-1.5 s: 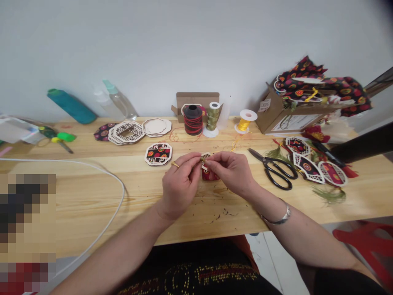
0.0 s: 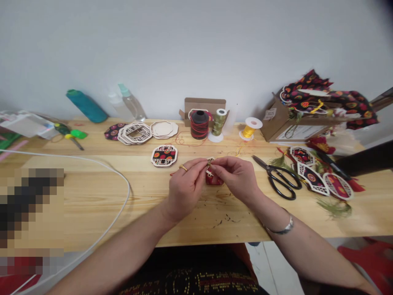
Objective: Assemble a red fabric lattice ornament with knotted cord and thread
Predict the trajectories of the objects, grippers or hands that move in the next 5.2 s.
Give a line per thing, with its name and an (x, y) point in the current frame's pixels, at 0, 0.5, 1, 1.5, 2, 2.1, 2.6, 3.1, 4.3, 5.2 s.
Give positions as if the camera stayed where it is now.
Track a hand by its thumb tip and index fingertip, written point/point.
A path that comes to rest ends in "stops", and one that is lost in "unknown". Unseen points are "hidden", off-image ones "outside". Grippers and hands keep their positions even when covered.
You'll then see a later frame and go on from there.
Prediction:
right hand: (209, 166)/(210, 166) (209, 167)/(208, 162) (209, 167)/(210, 166) (210, 167)/(210, 165) (210, 166)/(211, 163) (210, 166)/(211, 159) (210, 168)/(212, 157) (210, 167)/(213, 155) (209, 166)/(210, 162) (209, 166)/(211, 168)

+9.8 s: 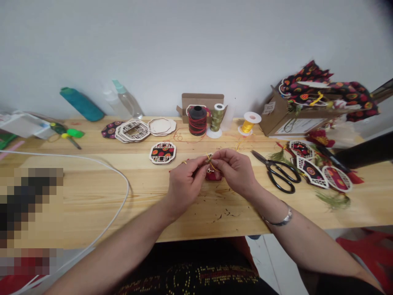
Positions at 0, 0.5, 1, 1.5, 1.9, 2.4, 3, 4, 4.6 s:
left hand: (207, 166)/(211, 157) (207, 165)/(213, 161) (205, 163)/(209, 162) (204, 159)/(206, 159) (206, 161)/(208, 163) (208, 162)/(210, 163) (209, 163)/(212, 162) (207, 160)/(206, 160) (207, 159)/(206, 164)
right hand: (212, 160)/(212, 161) (211, 160)/(212, 161) (209, 159)/(209, 160) (203, 166)/(207, 162) (205, 162)/(208, 167) (205, 160)/(210, 168) (208, 160)/(214, 171) (212, 154)/(212, 163) (211, 169)/(203, 175)

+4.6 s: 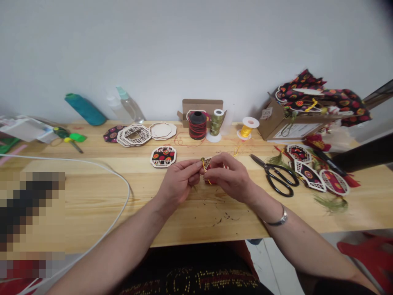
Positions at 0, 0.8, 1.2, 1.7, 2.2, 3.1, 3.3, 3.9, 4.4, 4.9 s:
left hand: (207, 163)/(206, 168) (206, 165)/(209, 168) (206, 164)/(208, 167) (206, 165)/(208, 165) (207, 165)/(209, 166) (207, 166)/(210, 161) (205, 167)/(209, 161) (203, 167)/(209, 162) (202, 168)/(209, 163) (205, 170)/(213, 165)
right hand: (211, 173)/(204, 179) (210, 165)/(209, 167) (210, 166)/(207, 163) (208, 166)/(210, 166) (207, 168)/(213, 172) (206, 170)/(211, 174) (206, 169)/(212, 174) (208, 168)/(212, 173) (205, 168)/(208, 170) (210, 160)/(212, 166)

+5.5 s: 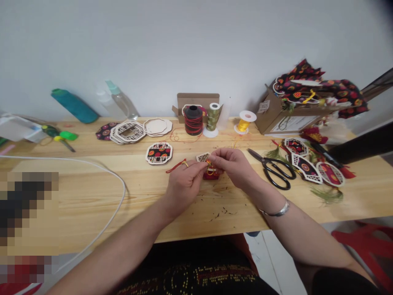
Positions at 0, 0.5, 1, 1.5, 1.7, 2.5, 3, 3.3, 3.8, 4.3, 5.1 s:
left hand: (204, 169)/(212, 165) (206, 169)/(215, 166) (207, 170)/(216, 168) (208, 171)/(217, 167) (207, 169)/(213, 165) (209, 170)/(214, 169) (211, 170)/(215, 166) (208, 169)/(211, 170) (207, 163)/(207, 167) stops
right hand: (205, 157)/(212, 163) (210, 150)/(209, 162) (206, 161)/(212, 166) (207, 157)/(214, 164) (211, 148)/(210, 160) (208, 161)/(211, 166) (210, 158)/(213, 163) (209, 159)/(212, 162) (219, 147)/(210, 148) (206, 162)/(206, 158) (210, 158)/(207, 164)

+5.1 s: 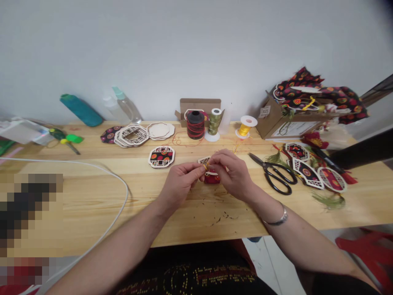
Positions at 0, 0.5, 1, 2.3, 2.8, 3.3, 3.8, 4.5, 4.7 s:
left hand: (208, 167)/(207, 173) (209, 167)/(206, 175) (206, 168)/(206, 179) (207, 169)/(208, 181) (208, 170)/(208, 180) (209, 172)/(212, 178) (207, 169)/(207, 181) (205, 167)/(208, 179) (206, 168)/(210, 177)
right hand: (212, 162)/(209, 168) (213, 164)/(206, 168) (210, 166)/(210, 168) stops

